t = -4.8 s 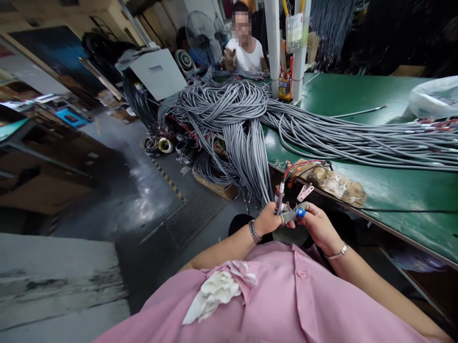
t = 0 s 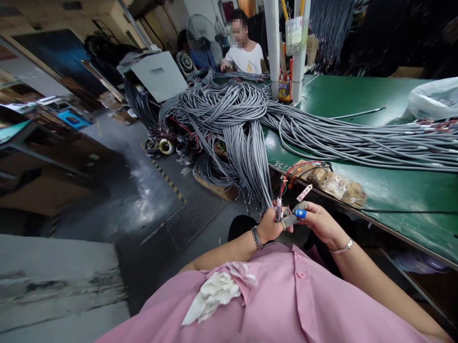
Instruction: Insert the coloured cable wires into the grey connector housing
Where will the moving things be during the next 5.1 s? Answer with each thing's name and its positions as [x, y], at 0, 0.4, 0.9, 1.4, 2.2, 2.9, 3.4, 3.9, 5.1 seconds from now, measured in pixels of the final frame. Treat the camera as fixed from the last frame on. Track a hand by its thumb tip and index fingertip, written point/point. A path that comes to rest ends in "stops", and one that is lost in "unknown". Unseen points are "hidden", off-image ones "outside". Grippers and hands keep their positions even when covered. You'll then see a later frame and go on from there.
grey cables with coloured wire ends: [278, 208] [276, 207] [275, 208] [276, 208] [269, 204] [280, 193] [274, 203] [283, 204] [264, 195]
left hand: [298, 220]/[292, 229] [298, 218]/[293, 226] [295, 218]/[291, 227] [295, 219]/[292, 227] [294, 214]/[289, 224] [301, 204]/[296, 217] [297, 212]/[292, 222] [296, 214]/[292, 223] [287, 206]/[288, 218]
right hand: [297, 213]/[298, 213] [298, 215]/[299, 214] [309, 204]/[307, 203] [297, 214]/[297, 213] [301, 201]/[297, 204] [311, 186]/[301, 191] [305, 202]/[299, 206] [306, 207]/[302, 209] [299, 209]/[301, 216]

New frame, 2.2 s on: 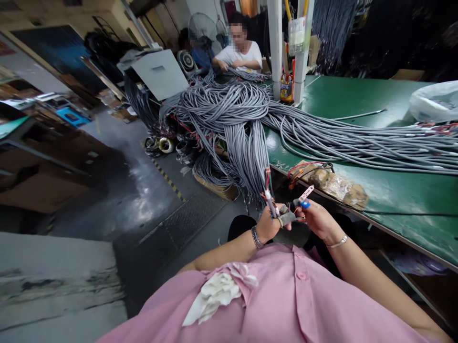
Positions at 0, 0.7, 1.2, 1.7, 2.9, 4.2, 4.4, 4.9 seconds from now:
grey cables with coloured wire ends: [271, 204] [282, 193] [276, 203] [285, 205] [266, 195] [273, 198] [271, 196] [279, 194]
left hand: [296, 214]/[291, 225] [304, 205]/[298, 217] [299, 213]/[294, 223] [297, 215]/[294, 224] [289, 206]/[290, 219] [297, 209]/[295, 221] [297, 209]/[296, 221] [301, 208]/[298, 219]
right hand: [303, 202]/[299, 205] [313, 187]/[303, 192] [307, 203]/[301, 207] [309, 208]/[304, 210] [302, 210]/[303, 217] [323, 187]/[304, 193] [313, 189]/[305, 193] [315, 188]/[304, 193]

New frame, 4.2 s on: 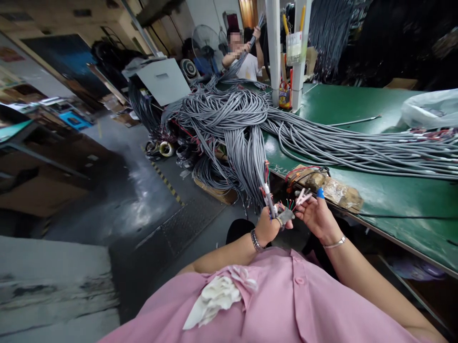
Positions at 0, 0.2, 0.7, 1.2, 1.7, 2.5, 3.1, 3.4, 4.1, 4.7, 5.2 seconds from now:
grey cables with coloured wire ends: [270, 201] [268, 199] [276, 197] [275, 196] [271, 196] [277, 194] [271, 193] [275, 190] [270, 200] [282, 208] [285, 218]
left hand: [293, 211]/[291, 224] [293, 212]/[293, 223] [297, 210]/[294, 221] [297, 211]/[293, 224] [296, 211]/[294, 222] [298, 210]/[294, 221] [294, 212]/[294, 221] [297, 210]/[294, 219] [292, 218]/[287, 227] [297, 222]/[290, 232] [300, 227]/[295, 236]
right hand: [319, 190]/[301, 196] [309, 192]/[302, 196] [311, 191]/[300, 196] [315, 191]/[302, 197] [310, 194]/[302, 200] [313, 191]/[301, 198] [311, 195]/[304, 201] [311, 191]/[297, 196] [311, 201]/[297, 211] [300, 211]/[298, 214] [297, 210]/[297, 211]

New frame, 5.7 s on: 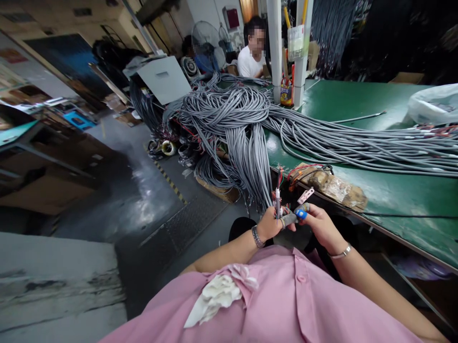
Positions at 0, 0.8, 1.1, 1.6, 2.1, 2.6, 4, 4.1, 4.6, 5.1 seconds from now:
grey cables with coloured wire ends: [278, 203] [275, 201] [272, 199] [272, 199] [267, 196] [267, 196] [264, 189] [265, 187] [267, 191] [270, 195]
left hand: [297, 217]/[296, 228] [296, 218]/[296, 226] [294, 216]/[293, 226] [292, 213]/[294, 224] [291, 209]/[293, 223] [290, 210]/[293, 221] [286, 202]/[290, 210] [288, 203]/[291, 212] [291, 207]/[291, 217] [294, 208]/[293, 219]
right hand: [300, 212]/[300, 217] [295, 210]/[296, 215] [297, 208]/[297, 214] [295, 210]/[297, 214] [302, 210]/[300, 211] [299, 211]/[299, 213] [298, 213]/[298, 214] [299, 212]/[299, 213] [298, 212]/[297, 214] [319, 192]/[303, 200]

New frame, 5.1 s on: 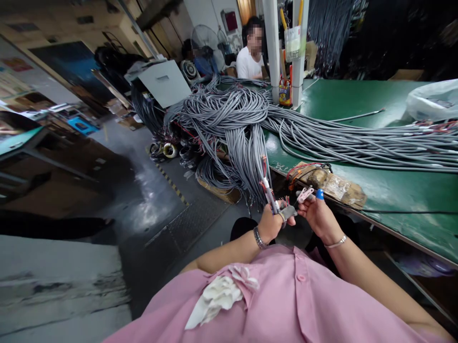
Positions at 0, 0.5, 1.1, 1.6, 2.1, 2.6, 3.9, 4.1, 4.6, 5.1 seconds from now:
grey cables with coloured wire ends: [269, 194] [278, 193] [268, 195] [276, 192] [269, 198] [274, 193] [272, 200] [268, 201] [246, 193] [274, 200]
left hand: [293, 206]/[293, 217] [299, 206]/[297, 219] [292, 205]/[292, 215] [297, 203]/[296, 218] [294, 208]/[289, 218] [297, 203]/[291, 211] [294, 207]/[288, 216] [292, 211]/[290, 214] [272, 201]/[278, 203] [289, 220]/[288, 212]
right hand: [318, 191]/[302, 198] [313, 190]/[303, 195] [308, 188]/[300, 192] [315, 185]/[302, 190] [318, 188]/[301, 194] [312, 189]/[303, 192] [321, 192]/[308, 197] [322, 196]/[316, 205] [314, 205]/[311, 206] [296, 229]/[293, 224]

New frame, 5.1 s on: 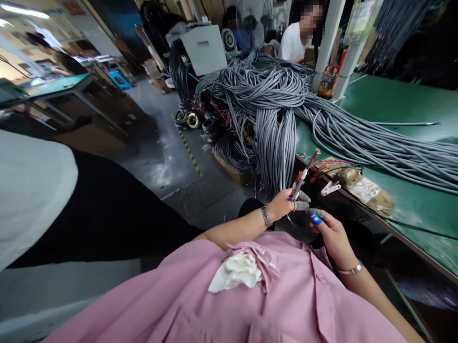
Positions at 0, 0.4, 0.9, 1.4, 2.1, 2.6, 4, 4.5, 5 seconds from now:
grey cables with coloured wire ends: [298, 186] [312, 201] [278, 197] [254, 181] [300, 196] [291, 185] [293, 185] [308, 176] [307, 176]
left hand: [311, 208]/[310, 201] [315, 221]/[316, 211] [299, 214]/[305, 215] [276, 191]/[283, 196] [315, 210]/[308, 214] [310, 203]/[302, 208] [309, 203]/[301, 208] [331, 199]/[321, 206] [327, 200]/[319, 208]
right hand: [313, 219]/[310, 214] [306, 216]/[305, 203] [317, 221]/[316, 220] [333, 219]/[330, 219] [317, 204]/[316, 205] [309, 204]/[308, 206] [312, 207]/[310, 206] [347, 184]/[326, 189] [345, 183]/[326, 187]

